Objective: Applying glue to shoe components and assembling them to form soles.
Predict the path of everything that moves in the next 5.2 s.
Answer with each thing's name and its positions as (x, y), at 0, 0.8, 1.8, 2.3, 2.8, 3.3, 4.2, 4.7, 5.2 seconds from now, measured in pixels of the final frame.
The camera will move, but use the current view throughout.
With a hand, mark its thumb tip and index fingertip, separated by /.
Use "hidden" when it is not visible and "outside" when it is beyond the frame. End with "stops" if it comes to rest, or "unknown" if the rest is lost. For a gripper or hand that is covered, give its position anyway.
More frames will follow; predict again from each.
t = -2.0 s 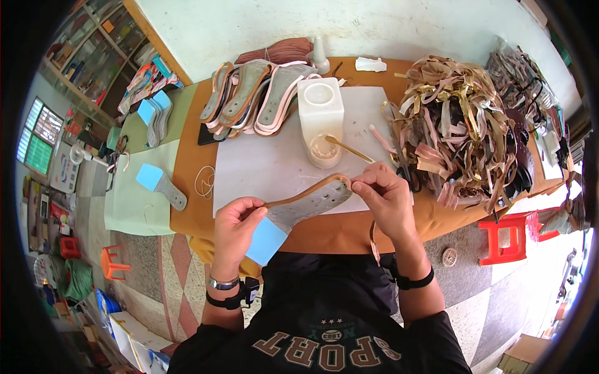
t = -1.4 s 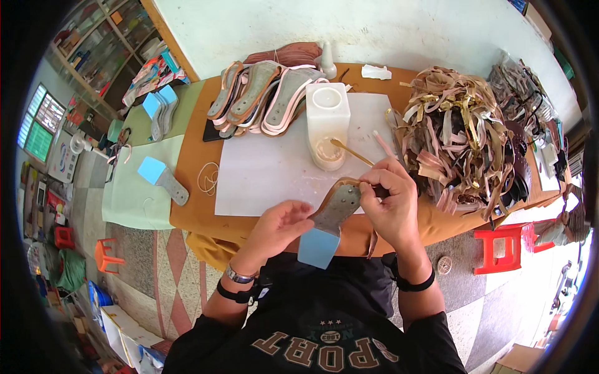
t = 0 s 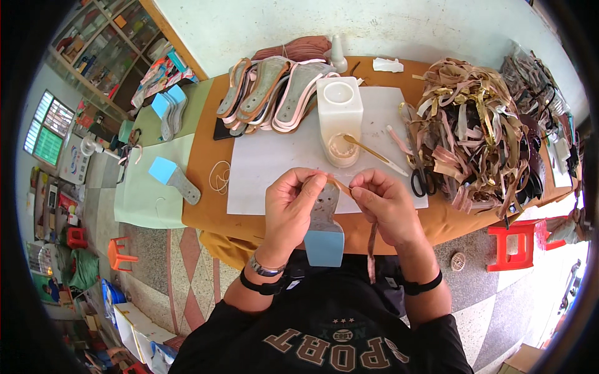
grey insole with blue toe pad: (324, 215) (331, 216) (331, 222) (331, 222) (332, 225) (330, 223) (330, 225) (333, 209) (326, 204)
brown edging strip: (337, 182) (336, 177) (321, 172) (317, 172) (320, 174) (322, 161) (318, 158) (331, 139) (321, 138)
left hand: (319, 178)/(325, 176) (314, 170)/(320, 172) (330, 179)/(310, 160) (321, 178)/(304, 160) (326, 180)/(311, 164) (338, 191)/(320, 169) (332, 185)/(327, 179) (347, 194)/(339, 180) (340, 196)/(328, 176)
right hand: (353, 190)/(351, 191) (343, 202)/(345, 204) (347, 198)/(346, 198) (346, 210)/(345, 206) (345, 219)/(344, 211) (342, 208)/(344, 203) (352, 218)/(351, 214) (350, 209)/(349, 203) (356, 206)/(356, 206)

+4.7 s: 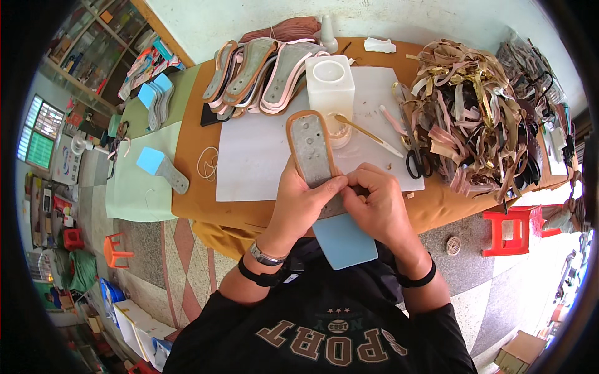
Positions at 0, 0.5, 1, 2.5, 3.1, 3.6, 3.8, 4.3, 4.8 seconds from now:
grey insole with blue toe pad: (326, 192) (318, 187) (317, 187) (317, 194) (317, 213) (295, 200) (283, 197) (294, 202) (319, 207)
brown edging strip: (321, 118) (311, 118) (308, 117) (311, 114) (313, 143) (301, 133) (290, 133) (308, 133) (332, 134)
left hand: (339, 176)/(331, 161) (332, 178)/(319, 157) (332, 179)/(316, 153) (338, 191)/(323, 167) (343, 219)/(328, 200) (319, 213)/(308, 192) (308, 208)/(297, 189) (312, 219)/(307, 194) (332, 226)/(326, 187)
right hand: (343, 192)/(343, 185) (350, 188)/(349, 189) (351, 198)/(350, 197) (355, 204)/(357, 204) (351, 229)/(349, 225) (324, 222)/(323, 220) (314, 218)/(313, 217) (315, 218)/(317, 222) (336, 219)/(340, 228)

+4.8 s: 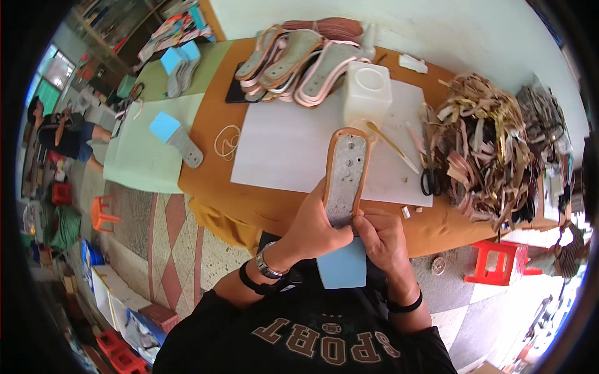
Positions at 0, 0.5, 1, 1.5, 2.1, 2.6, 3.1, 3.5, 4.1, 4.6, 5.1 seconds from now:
grey insole with blue toe pad: (342, 206) (364, 212) (367, 215) (359, 213) (365, 219) (361, 215) (363, 229) (354, 237) (355, 235) (350, 228) (345, 226)
brown edging strip: (367, 139) (397, 156) (401, 165) (392, 163) (400, 175) (398, 167) (410, 201) (403, 223) (397, 239) (408, 233) (372, 233)
left hand: (352, 225)/(352, 188) (382, 232)/(378, 197) (382, 236)/(381, 219) (374, 233)/(374, 216) (373, 235)/(379, 218) (372, 233)/(376, 215) (359, 248)/(360, 232) (348, 254)/(353, 240) (357, 256)/(377, 217) (345, 224)/(366, 215) (339, 234)/(360, 203)
right hand: (355, 219)/(356, 229) (381, 215)/(385, 197) (383, 211)/(371, 203) (381, 203)/(368, 206) (397, 192)/(384, 209) (389, 191)/(374, 200) (415, 182)/(389, 184) (395, 204)/(388, 201) (392, 209)/(389, 208) (416, 211)/(412, 210) (382, 217)/(380, 216)

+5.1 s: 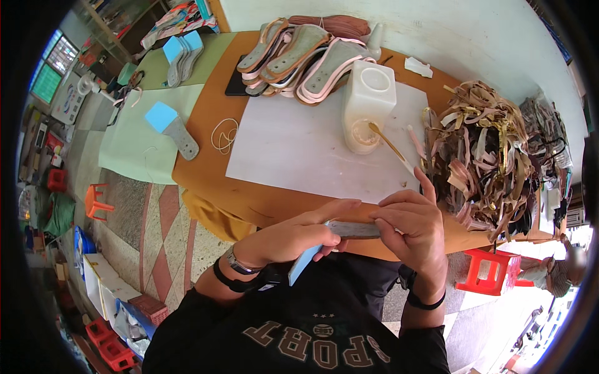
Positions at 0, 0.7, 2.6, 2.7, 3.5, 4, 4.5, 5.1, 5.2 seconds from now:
grey insole with blue toe pad: (341, 229) (344, 226) (317, 259) (318, 260) (335, 223) (334, 223) (334, 226) (333, 217) (334, 219)
brown edging strip: (369, 237) (355, 215) (330, 242) (336, 241) (373, 233) (385, 234) (395, 244) (412, 219) (414, 219)
left hand: (335, 237)/(357, 205) (335, 233)/(358, 207) (339, 240)/(351, 228) (336, 244)/(348, 234) (324, 232)/(344, 192) (322, 227)/(346, 196) (317, 226)/(349, 202) (301, 211)/(348, 199) (299, 211)/(350, 202)
right hand: (380, 221)/(378, 220) (368, 217)/(365, 211) (337, 229)/(331, 223) (339, 233)/(330, 224) (381, 222)/(376, 216) (389, 223)/(384, 217) (393, 230)/(390, 222) (431, 203)/(410, 192) (420, 204)/(400, 199)

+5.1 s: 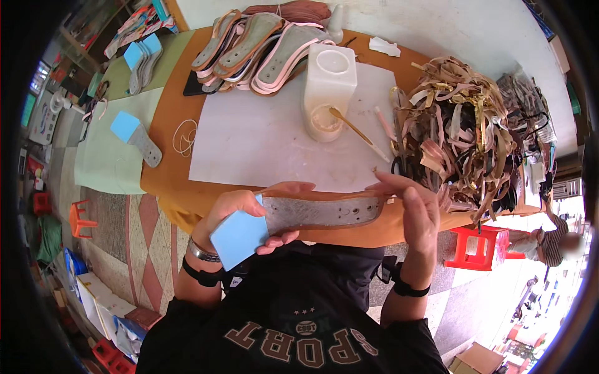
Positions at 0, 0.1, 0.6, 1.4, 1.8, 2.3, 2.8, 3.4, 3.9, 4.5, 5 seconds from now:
grey insole with blue toe pad: (295, 213) (297, 215) (302, 222) (306, 220) (290, 168) (301, 183) (274, 187) (281, 194) (305, 207) (302, 208) (307, 214)
brown edging strip: (382, 209) (384, 208) (381, 231) (370, 230) (341, 95) (349, 106) (272, 126) (265, 130) (323, 150) (319, 150) (330, 157)
left hand: (258, 211)/(312, 191) (257, 211)/(314, 195) (270, 216)/(318, 201) (290, 220)/(328, 201) (270, 197)/(306, 163) (275, 214)/(305, 168) (310, 198)/(273, 146) (300, 213)/(298, 167) (316, 241)/(328, 215) (311, 240)/(323, 226) (320, 239)/(327, 214)
right hand: (401, 189)/(378, 179) (390, 191)/(368, 186) (381, 202)/(372, 204) (366, 206)/(356, 200) (348, 195)/(341, 199) (315, 211)/(317, 221) (304, 219)/(312, 220) (314, 223)/(330, 186) (294, 228)/(290, 186) (294, 212)/(289, 192) (304, 205)/(292, 193)

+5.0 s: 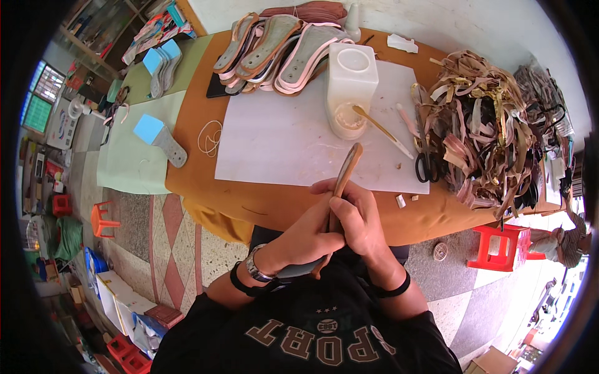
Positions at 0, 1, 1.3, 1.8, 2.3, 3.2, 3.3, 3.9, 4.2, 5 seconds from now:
grey insole with blue toe pad: (334, 210) (334, 215) (331, 217) (331, 219) (334, 222) (313, 207) (315, 208) (324, 199) (323, 195) (315, 186)
brown edging strip: (357, 153) (359, 158) (356, 160) (357, 166) (357, 182) (306, 147) (308, 148) (323, 130) (320, 125) (293, 116)
left hand: (347, 235)/(353, 211) (345, 238)/(355, 212) (337, 241)/(350, 206) (335, 243)/(346, 206) (337, 252)/(343, 228) (295, 233)/(346, 226) (295, 234)/(346, 227) (312, 262)/(340, 232) (304, 245)/(331, 221) (313, 246)/(331, 218)
right hand: (331, 201)/(319, 190) (340, 195)/(319, 191) (343, 191)/(316, 190) (347, 190)/(317, 182) (366, 183)/(326, 176) (340, 206)/(323, 195) (338, 205)/(324, 196) (352, 192)/(341, 186) (340, 226)/(321, 213) (341, 235)/(319, 222)

